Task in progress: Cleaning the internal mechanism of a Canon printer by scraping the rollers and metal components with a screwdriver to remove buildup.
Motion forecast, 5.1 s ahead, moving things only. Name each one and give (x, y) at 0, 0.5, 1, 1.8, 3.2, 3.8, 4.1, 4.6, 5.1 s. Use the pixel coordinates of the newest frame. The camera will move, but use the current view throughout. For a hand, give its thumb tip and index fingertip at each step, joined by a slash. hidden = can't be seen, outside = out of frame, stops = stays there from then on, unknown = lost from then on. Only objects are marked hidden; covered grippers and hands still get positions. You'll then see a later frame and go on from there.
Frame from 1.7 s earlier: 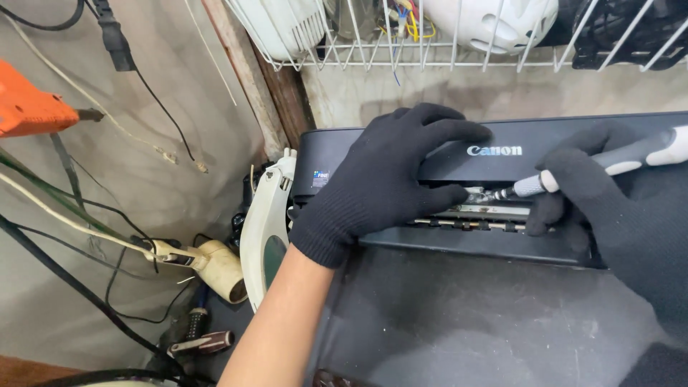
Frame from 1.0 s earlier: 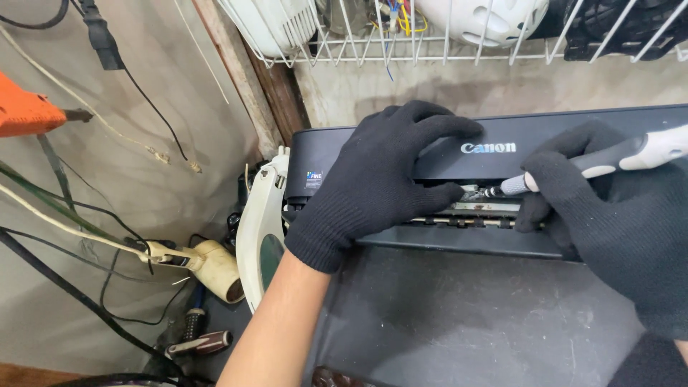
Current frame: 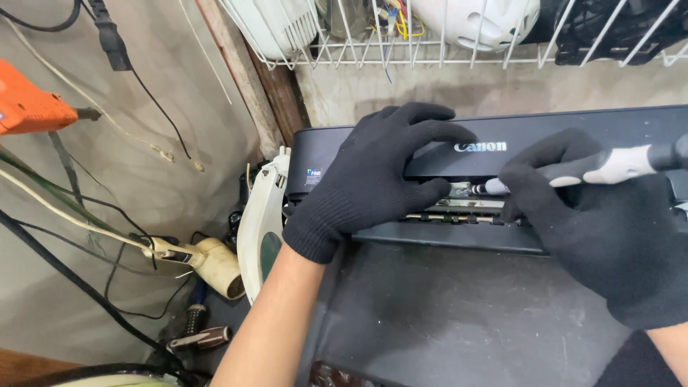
grey and white screwdriver: (591, 169) (514, 175) (492, 174) (489, 116) (457, 173) (441, 159) (451, 148) (465, 187) (471, 180)
left hand: (444, 183)/(470, 144) (442, 169)/(459, 149) (431, 127)/(452, 109) (481, 161)/(475, 82) (494, 191)/(464, 170) (485, 189)/(475, 174) (487, 187)/(480, 139) (489, 203)/(482, 180) (505, 201)/(467, 175)
right hand: (511, 163)/(513, 179) (461, 195)/(472, 182) (445, 209)/(442, 197) (451, 182)/(452, 181) (462, 207)/(447, 167) (456, 200)/(458, 183) (459, 187)/(446, 170) (451, 200)/(452, 193) (460, 215)/(449, 178)

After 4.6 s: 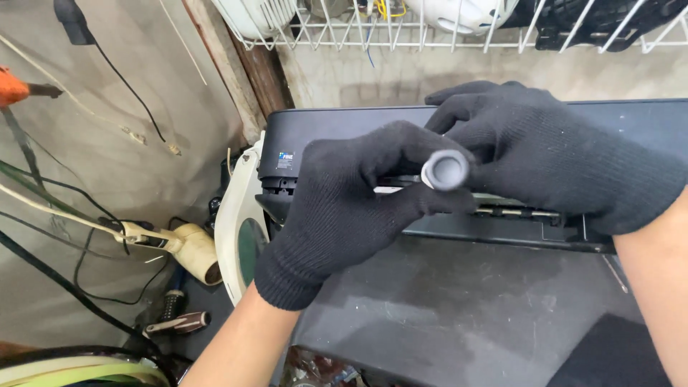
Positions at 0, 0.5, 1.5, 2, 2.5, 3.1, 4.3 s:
grey and white screwdriver: (442, 174) (448, 166) (453, 162) (453, 164) (436, 146) (453, 149) (438, 131)
left hand: (462, 189)/(455, 165) (478, 188)/(441, 159) (455, 182)/(455, 142) (447, 177)/(454, 139) (460, 171)/(450, 129) (456, 164)/(459, 134) (474, 158)/(431, 138)
right hand: (430, 187)/(432, 181) (438, 203)/(428, 165) (440, 172)/(446, 177) (441, 180)/(428, 177) (437, 185)/(432, 163) (438, 165)/(447, 171) (436, 175)/(422, 154)

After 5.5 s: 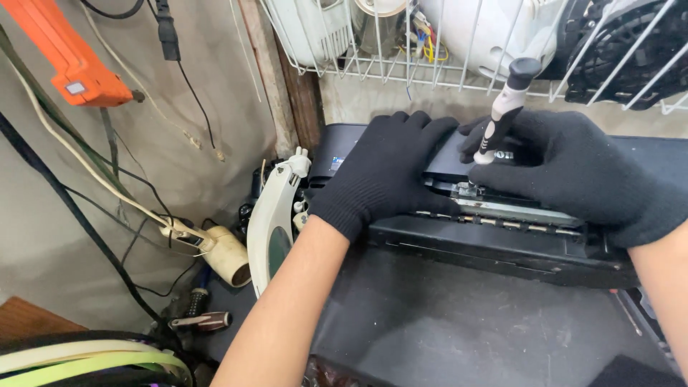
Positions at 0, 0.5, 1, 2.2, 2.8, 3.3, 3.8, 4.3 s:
grey and white screwdriver: (501, 116) (539, 145) (514, 106) (483, 152) (518, 126) (536, 141) hidden hidden
left hand: (455, 212)/(456, 129) (457, 207)/(454, 121) (457, 207)/(454, 124) (459, 203)/(456, 121) (461, 200)/(456, 114) (461, 202)/(457, 117) (459, 204)/(455, 122) (463, 209)/(453, 135)
right hand: (473, 174)/(464, 143) (512, 149)/(516, 154) (483, 102)/(510, 83) (455, 167)/(458, 170) (544, 81)/(510, 142) (556, 131)/(540, 157) (497, 131)/(502, 152) (476, 133)/(453, 173)

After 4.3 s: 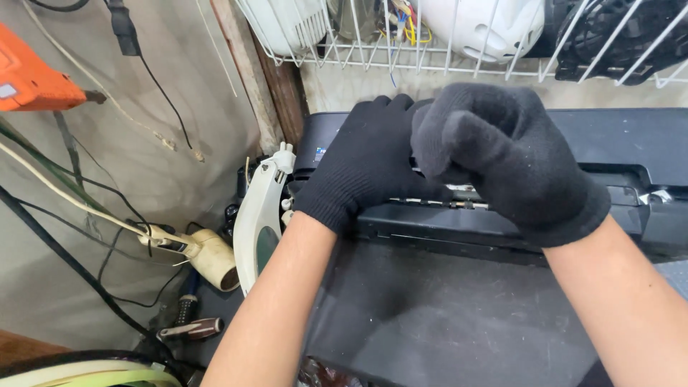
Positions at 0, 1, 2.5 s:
left hand: (453, 200)/(439, 123) (449, 203)/(442, 117) (446, 213)/(431, 123)
right hand: (457, 121)/(437, 166) (462, 119)/(468, 183) (514, 196)/(493, 210)

